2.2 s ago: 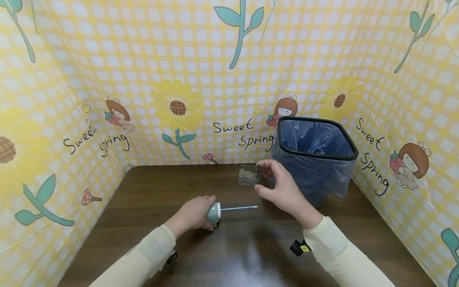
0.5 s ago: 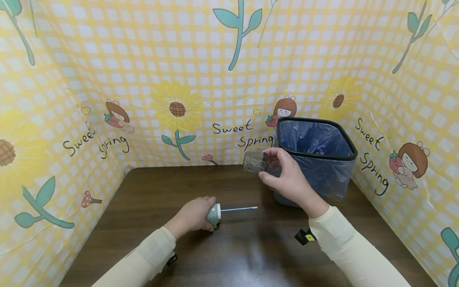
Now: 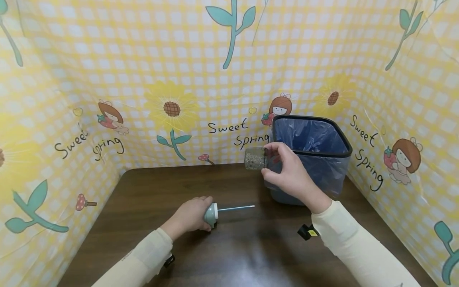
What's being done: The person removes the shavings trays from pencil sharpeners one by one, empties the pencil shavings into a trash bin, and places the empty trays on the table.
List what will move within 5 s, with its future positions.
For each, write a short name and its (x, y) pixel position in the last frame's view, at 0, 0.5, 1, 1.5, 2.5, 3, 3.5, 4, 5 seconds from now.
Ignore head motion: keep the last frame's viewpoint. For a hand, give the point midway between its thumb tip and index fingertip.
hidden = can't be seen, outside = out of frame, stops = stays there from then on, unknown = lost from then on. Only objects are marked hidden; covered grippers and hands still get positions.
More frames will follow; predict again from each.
clear plastic shavings tray: (256, 159) (258, 158) (258, 158) (264, 152) (270, 143) (274, 140) (281, 138) (287, 134) (295, 129)
right hand: (255, 159) (258, 158) (259, 158) (264, 155) (270, 144) (274, 141) (279, 138) (285, 136) (292, 131)

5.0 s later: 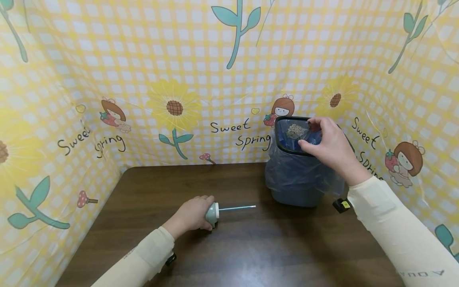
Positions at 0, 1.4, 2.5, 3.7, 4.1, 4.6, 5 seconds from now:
clear plastic shavings tray: (298, 130) (308, 124) (313, 123) (315, 125) stops
right hand: (295, 132) (304, 124) (309, 123) (310, 127) stops

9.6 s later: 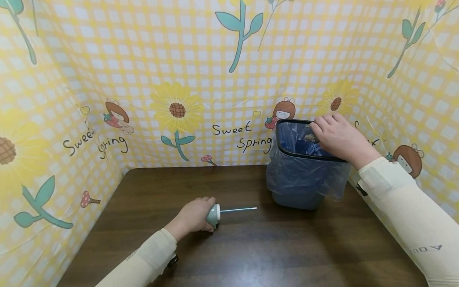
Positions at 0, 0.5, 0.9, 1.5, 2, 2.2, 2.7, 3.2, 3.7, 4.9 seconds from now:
clear plastic shavings tray: (312, 136) (313, 137) (313, 136) (313, 136) (313, 136) (313, 136) (310, 135) (309, 135) (307, 135) (302, 136)

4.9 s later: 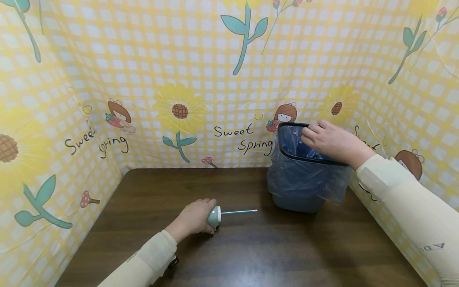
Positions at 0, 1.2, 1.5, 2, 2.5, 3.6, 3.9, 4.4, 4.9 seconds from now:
clear plastic shavings tray: (304, 140) (306, 137) (305, 136) (303, 135) (302, 134) (300, 133) (298, 134) (291, 136) (283, 138)
right hand: (302, 138) (302, 134) (302, 136) (296, 134) (297, 132) (294, 133) (291, 135) (285, 135) (279, 139)

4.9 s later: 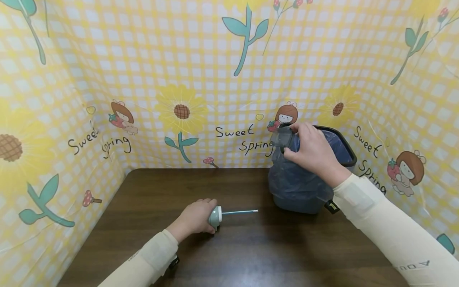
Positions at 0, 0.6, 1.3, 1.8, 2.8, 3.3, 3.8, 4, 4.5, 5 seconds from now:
clear plastic shavings tray: (284, 139) (276, 141) (270, 146) (266, 148) (257, 157) (255, 160) (254, 164) (254, 166) (252, 169) (251, 174)
right hand: (280, 139) (275, 142) (269, 146) (264, 149) (256, 158) (254, 161) (253, 165) (254, 167) (252, 170) (250, 174)

